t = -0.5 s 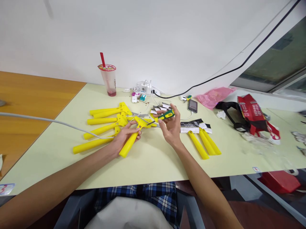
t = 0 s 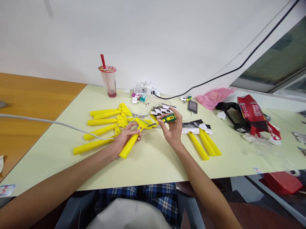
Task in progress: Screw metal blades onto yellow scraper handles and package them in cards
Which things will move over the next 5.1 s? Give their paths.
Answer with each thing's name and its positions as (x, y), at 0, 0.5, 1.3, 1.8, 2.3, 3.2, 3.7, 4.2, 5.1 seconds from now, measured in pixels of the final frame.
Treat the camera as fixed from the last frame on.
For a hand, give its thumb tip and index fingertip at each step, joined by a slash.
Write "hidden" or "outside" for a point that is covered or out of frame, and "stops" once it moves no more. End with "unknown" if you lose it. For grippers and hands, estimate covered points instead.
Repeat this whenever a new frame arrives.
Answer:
green and yellow screwdriver: (165, 120) (165, 111) (149, 125) (149, 126) (149, 127) (165, 106) (164, 105) (166, 104) (154, 104)
yellow scraper with blade: (132, 140) (138, 142) (136, 144) (136, 146) (136, 146) (136, 140) stops
left hand: (141, 132)/(138, 123) (146, 132)/(142, 126) (148, 135)/(147, 130) (148, 136)/(147, 131) (148, 136)/(146, 130) (143, 132)/(142, 125) (143, 131)/(141, 124) stops
right hand: (159, 121)/(169, 107) (159, 113)/(163, 100) (151, 135)/(140, 126) (151, 137)/(143, 127) (148, 135)/(143, 129) (158, 95)/(163, 113) (158, 92)/(164, 112) (158, 91)/(164, 111) (150, 107)/(147, 92)

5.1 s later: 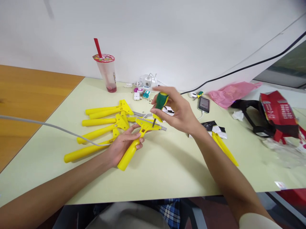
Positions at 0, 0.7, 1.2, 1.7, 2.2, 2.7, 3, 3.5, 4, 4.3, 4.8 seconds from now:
green and yellow screwdriver: (159, 106) (171, 115) (172, 117) (172, 120) (173, 119) (173, 121) (194, 109) (189, 94) (187, 96) (200, 88) (216, 85)
yellow scraper with blade: (134, 146) (136, 145) (136, 146) (135, 146) (135, 146) (136, 145) (139, 129) hidden (188, 69) (186, 49) hidden
black and white packaging card: hidden hidden hidden hidden hidden hidden hidden hidden (177, 101) (188, 94) (188, 99)
left hand: (143, 135)/(142, 125) (143, 135)/(141, 126) (143, 136)/(141, 127) (142, 135)/(140, 126) (143, 136)/(142, 126) (145, 136)/(141, 126) (143, 121)/(132, 109) (205, 60)/(186, 33) (171, 88)/(187, 81) (165, 76)/(174, 49) (166, 12)/outside
right hand: (154, 111)/(151, 89) (163, 122)/(176, 114) (164, 110)/(182, 112) (171, 123)/(171, 121) (162, 120)/(170, 123) (168, 127)/(174, 125) (190, 112)/(190, 116) (183, 102)/(188, 101) (182, 107)/(184, 103) (192, 100)/(195, 97) (201, 97)/(192, 93)

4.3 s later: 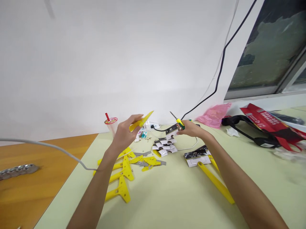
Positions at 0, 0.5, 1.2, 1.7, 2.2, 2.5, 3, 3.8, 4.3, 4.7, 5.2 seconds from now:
green and yellow screwdriver: (179, 122) (175, 125) (176, 119) (179, 116) (176, 119) (177, 118) (170, 122) (198, 129) (199, 124) (168, 147) (167, 153)
yellow scraper with blade: (141, 123) (127, 121) (133, 122) (145, 129) (154, 140) (159, 142) (158, 151) (201, 178) stops
black and white packaging card: (172, 129) (159, 138) (147, 140) (148, 129) (148, 134) (152, 133) (152, 134) (189, 159) stops
yellow scraper handle: (112, 194) (112, 194) (112, 194) (112, 194) (112, 194) (112, 194) (112, 194) (112, 194) (112, 194) (106, 207) outside
left hand: (143, 128)/(143, 116) (129, 115)/(125, 107) (135, 117)/(125, 105) (139, 118)/(135, 107) (148, 122)/(151, 121) (156, 139)/(155, 127) (157, 135)/(153, 132) (192, 159)/(188, 156) (157, 183)/(157, 179) (113, 201)/(114, 189) (141, 205)/(144, 190)
right hand: (178, 133)/(179, 130) (168, 135)/(165, 132) (158, 131)/(172, 129) (159, 125)/(174, 125) (157, 126)/(171, 127) (158, 127)/(172, 127) (162, 136)/(169, 127) (196, 141)/(200, 137) (198, 133)/(203, 134) (161, 156)/(169, 157) (159, 153)/(165, 157)

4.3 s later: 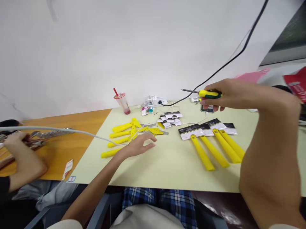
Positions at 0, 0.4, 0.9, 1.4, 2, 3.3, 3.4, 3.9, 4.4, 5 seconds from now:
green and yellow screwdriver: (205, 94) (164, 115) (169, 124) (167, 124) (163, 129) (156, 132) (155, 133) (159, 133) (164, 129) (160, 130)
yellow scraper handle: (114, 153) (116, 154) (127, 171) (142, 146) (131, 142) (130, 145) (131, 145) (134, 146) stops
yellow plastic clamp plate: hidden hidden hidden (157, 130) (153, 132) (146, 136) (146, 139) (150, 132) (153, 127) (149, 129)
left hand: (155, 145)/(157, 143) (123, 153)/(124, 147) (140, 156)/(145, 149) (153, 134)/(151, 133) (144, 130)/(142, 131) (146, 131)/(147, 131) (146, 131)/(147, 132) (145, 130)/(147, 131) (147, 132)/(149, 134) (148, 131)/(151, 133)
right hand: (201, 103)/(208, 104) (157, 122)/(166, 124) (161, 124)/(167, 127) (162, 125)/(166, 128) (158, 134)/(160, 131) (149, 135)/(152, 135) (148, 136)/(152, 139) (153, 129)/(159, 135) (157, 127)/(162, 129) (150, 133)/(156, 134)

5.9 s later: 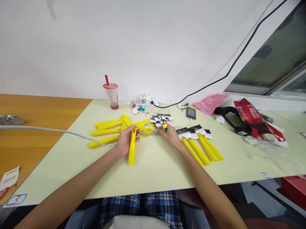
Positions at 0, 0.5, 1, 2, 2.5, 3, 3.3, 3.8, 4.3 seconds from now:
green and yellow screwdriver: (165, 127) (162, 129) (146, 125) (166, 123) (165, 127) (162, 129) (162, 129) (162, 129) (164, 128)
yellow scraper handle: (133, 142) (131, 139) (127, 135) (136, 148) (136, 148) (135, 150) (135, 151) (135, 152) (138, 152)
metal scraper blade: hidden hidden (137, 128) (148, 125) (148, 129) (147, 130) (146, 130) (148, 130) (151, 131)
left hand: (136, 125)/(136, 128) (130, 120)/(132, 122) (124, 117)/(126, 119) (147, 132)/(145, 137) (147, 132)/(145, 138) (150, 133)/(146, 139) (150, 133)/(146, 139) (149, 132)/(145, 141) (152, 136)/(148, 142)
right hand: (158, 129)/(161, 129) (156, 131)/(159, 130) (141, 134)/(145, 129) (155, 127)/(163, 127) (153, 128)/(163, 130) (152, 131)/(161, 133) (150, 133)/(160, 135) (151, 134)/(161, 134) (151, 132)/(163, 132)

